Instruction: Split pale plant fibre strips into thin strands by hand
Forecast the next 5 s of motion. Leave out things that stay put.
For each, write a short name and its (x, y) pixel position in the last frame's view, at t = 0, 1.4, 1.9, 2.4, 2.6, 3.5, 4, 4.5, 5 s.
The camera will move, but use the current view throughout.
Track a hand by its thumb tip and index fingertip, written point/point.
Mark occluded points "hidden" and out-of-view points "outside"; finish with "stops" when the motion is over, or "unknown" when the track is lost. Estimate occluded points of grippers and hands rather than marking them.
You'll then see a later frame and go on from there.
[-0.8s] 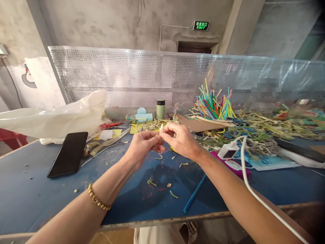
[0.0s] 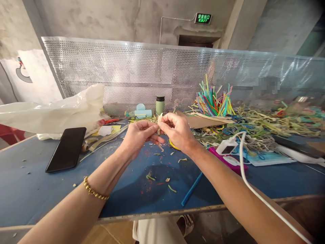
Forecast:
pale plant fibre strip: (160, 120) (144, 120) (145, 121) (148, 123) (150, 125) (151, 126) (152, 125) (154, 128) (142, 118)
scissors with yellow and red handles: (175, 144) (182, 132) (162, 143) (167, 138) stops
tangle of green fibre strands: hidden (197, 149) (197, 149) (197, 149) (199, 144) (195, 120) (189, 138) (177, 144) (196, 148)
left hand: (162, 126)/(160, 130) (147, 122)/(144, 123) (148, 123)/(146, 124) (152, 126)/(148, 127) (153, 128)/(150, 129) (154, 129)/(151, 131) (155, 127)/(153, 128) (154, 129)/(153, 130) (140, 117)/(140, 117)
right hand: (158, 123)/(160, 127) (176, 128)/(178, 127) (154, 137)/(159, 140) (171, 119)/(172, 121) (183, 123)/(185, 128) (196, 94)/(198, 98) (173, 112)/(175, 115) (167, 124)/(169, 127) (189, 138)/(188, 135)

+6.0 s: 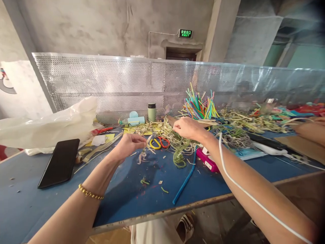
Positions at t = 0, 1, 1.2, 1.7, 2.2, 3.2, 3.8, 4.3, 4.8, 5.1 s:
tangle of green fibre strands: (179, 154) (168, 159) stops
right hand: (177, 125)/(177, 130) (145, 148)/(146, 149) (174, 127)/(171, 128) (147, 144)/(146, 145) (151, 138)/(153, 138) (149, 139)/(151, 140) (152, 140)/(154, 142) (149, 142)/(149, 143) stops

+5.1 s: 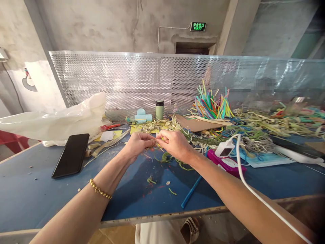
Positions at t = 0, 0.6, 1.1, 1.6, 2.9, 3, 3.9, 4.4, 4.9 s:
pale plant fibre strip: (156, 141) (158, 151) (156, 137) (156, 132) (153, 138) (154, 139) (154, 138) (156, 139) (163, 154)
left hand: (157, 144)/(158, 143) (156, 151)/(160, 153) (157, 138)/(155, 139) (158, 137)/(156, 138) (152, 138)/(152, 141) (155, 142)/(155, 145) (155, 134)/(152, 136) (155, 140)/(154, 142) (164, 149)/(163, 150)
right hand: (158, 141)/(158, 142) (161, 138)/(162, 140) (156, 141)/(158, 144) (157, 136)/(154, 137) (159, 141)/(158, 145) (158, 140)/(158, 143) (159, 138)/(159, 141) (158, 139)/(158, 142) (162, 138)/(164, 139)

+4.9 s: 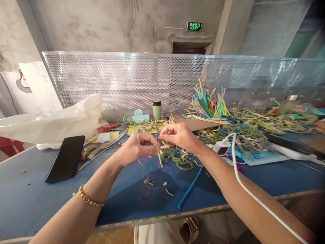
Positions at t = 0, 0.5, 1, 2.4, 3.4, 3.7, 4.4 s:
pale plant fibre strip: (159, 155) (153, 138) (150, 138) (154, 137) (152, 132) (152, 133) (151, 137)
left hand: (160, 150)/(159, 150) (152, 134)/(151, 133) (151, 136)/(151, 136) (155, 137)/(154, 136) (154, 135)/(151, 136) (155, 137)/(152, 138) (154, 136)/(153, 138)
right hand: (158, 138)/(161, 139) (156, 139)/(158, 144) (157, 142)/(155, 147) (157, 139)/(156, 141) (155, 137)/(154, 138) (157, 137)/(156, 142) (155, 138)/(151, 136)

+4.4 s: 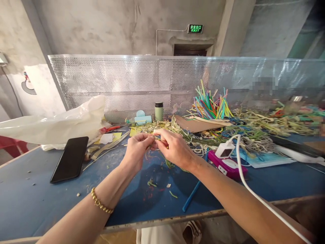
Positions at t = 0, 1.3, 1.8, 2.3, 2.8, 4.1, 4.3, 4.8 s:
pale plant fibre strip: (155, 138) (158, 138) (155, 145) (156, 141) (157, 144) (157, 150) (157, 154) (154, 150)
left hand: (157, 138)/(157, 139) (159, 143)/(159, 137) (160, 142)/(158, 141) (159, 140)/(154, 140) (163, 139)/(158, 140) (157, 150)/(157, 153) (157, 152)/(157, 156) (157, 148)/(158, 150)
right hand: (158, 140)/(154, 138) (160, 136)/(159, 139) (157, 138)/(156, 140) (158, 134)/(158, 136) (158, 137)/(164, 141) (157, 146)/(163, 152) (155, 148)/(161, 153) (166, 134)/(166, 138)

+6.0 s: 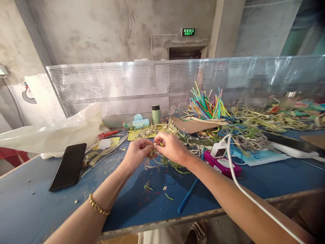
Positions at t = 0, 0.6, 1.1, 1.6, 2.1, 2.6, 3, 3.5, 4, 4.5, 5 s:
left hand: (157, 145)/(155, 148) (156, 144)/(153, 144) (155, 148)/(152, 147) (156, 149)/(153, 147) (153, 150)/(153, 149) (152, 150)/(153, 149) stops

